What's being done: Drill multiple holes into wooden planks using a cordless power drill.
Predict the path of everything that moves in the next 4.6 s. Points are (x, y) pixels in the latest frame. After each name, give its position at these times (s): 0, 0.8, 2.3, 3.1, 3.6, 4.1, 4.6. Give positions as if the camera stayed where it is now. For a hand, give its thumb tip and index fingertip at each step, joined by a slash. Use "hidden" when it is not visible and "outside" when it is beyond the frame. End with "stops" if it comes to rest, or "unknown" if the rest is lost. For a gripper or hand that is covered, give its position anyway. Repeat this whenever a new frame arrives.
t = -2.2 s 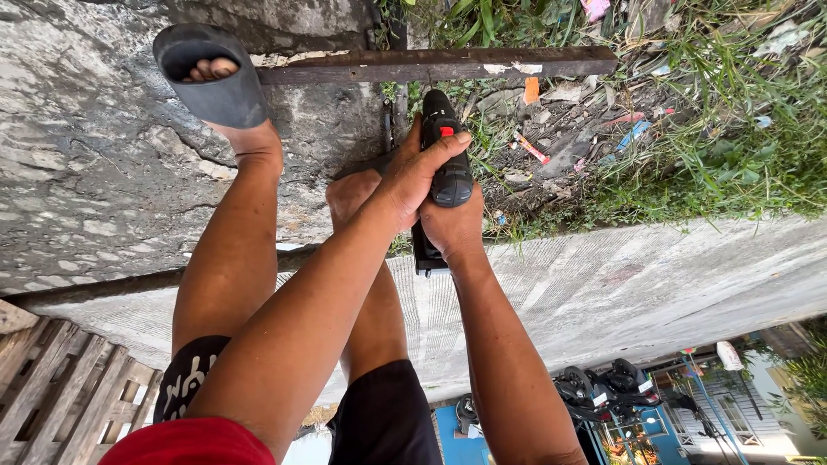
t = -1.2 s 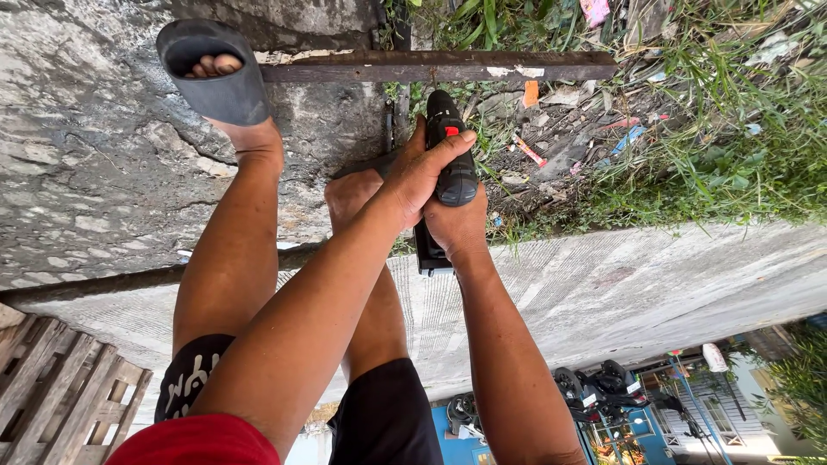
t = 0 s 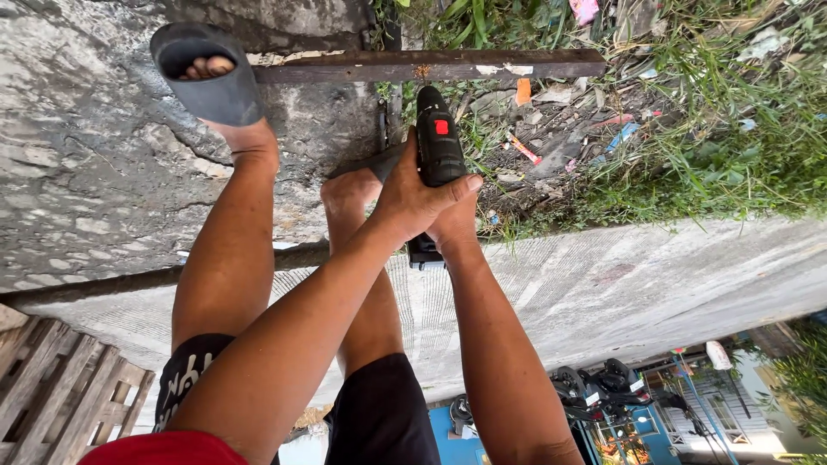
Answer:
left hand: (478, 185)/(440, 130) (479, 186)/(443, 130) (484, 183)/(438, 123) (484, 180)/(418, 117) (478, 175)/(430, 120) stops

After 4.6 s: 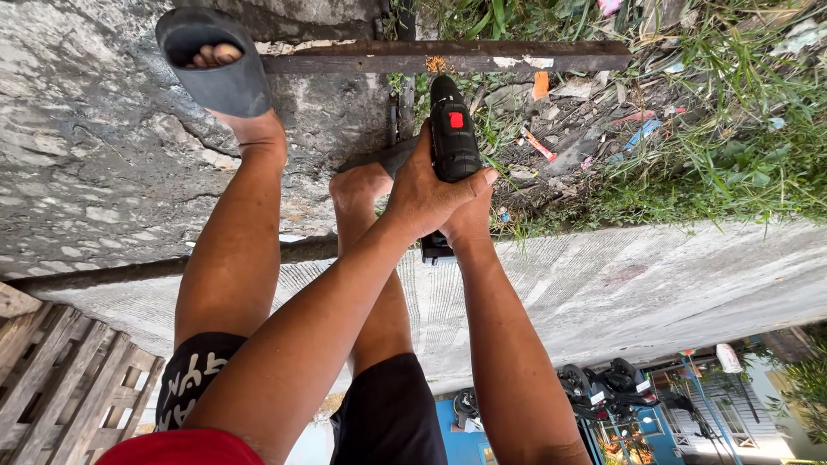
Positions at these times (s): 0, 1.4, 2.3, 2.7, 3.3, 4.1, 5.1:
right hand: (422, 184)/(438, 165) (427, 178)/(442, 148) (422, 183)/(443, 157) (424, 184)/(444, 169) (420, 181)/(441, 166) (425, 181)/(445, 152) (421, 189)/(451, 168)

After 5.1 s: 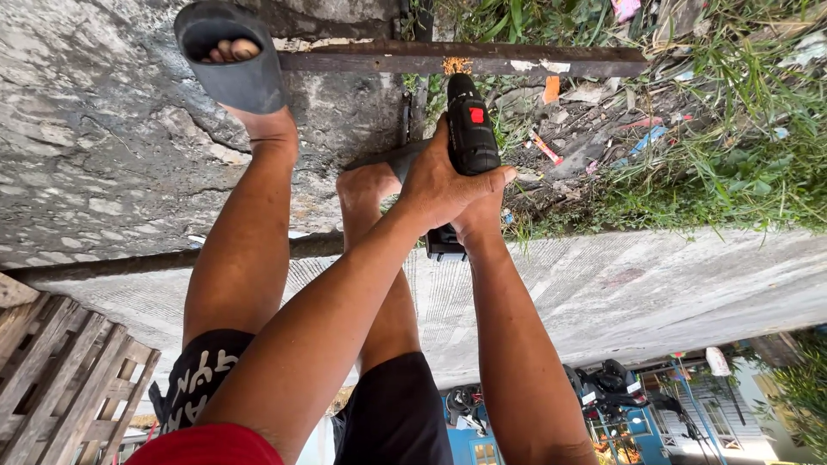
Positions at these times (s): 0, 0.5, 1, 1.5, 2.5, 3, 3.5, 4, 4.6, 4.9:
black cordless drill: (473, 136) (476, 135) (478, 142) (490, 163) (502, 235) (499, 253) (506, 263) (479, 259) (482, 254) (474, 258)
dark brown wooden plank: (445, 58) (445, 58) (445, 58) (445, 58) (445, 58) outside outside (457, 1) outside outside
left hand: (511, 182)/(475, 125) (514, 180)/(468, 122) (518, 188)/(471, 123) (531, 229)/(447, 123) (419, 83)/(406, 13) (443, 2)/outside (392, 48)/outside (416, 15)/outside outside unknown
right hand: (434, 184)/(464, 163) (444, 174)/(463, 162) (439, 180)/(458, 152) (473, 182)/(472, 153) (468, 242)/(478, 211) (467, 259)/(475, 229) (472, 260)/(487, 232) (448, 256)/(451, 245) (449, 263)/(451, 251) (445, 264)/(453, 236)

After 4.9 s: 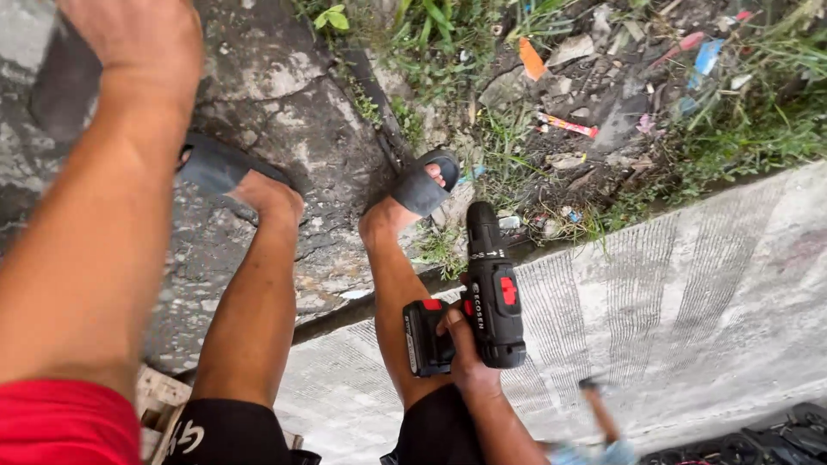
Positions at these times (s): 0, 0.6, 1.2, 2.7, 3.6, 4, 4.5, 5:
black cordless drill: (488, 304) (500, 309) (478, 304) (420, 223) (403, 176) stops
dark brown wooden plank: (278, 31) (291, 31) (396, 100) (386, 96) stops
right hand: (453, 315)/(461, 282) (462, 321)/(471, 287) (448, 324)/(448, 321) (387, 244)/(396, 239) (382, 206)/(391, 204) (381, 210)/(392, 208) stops

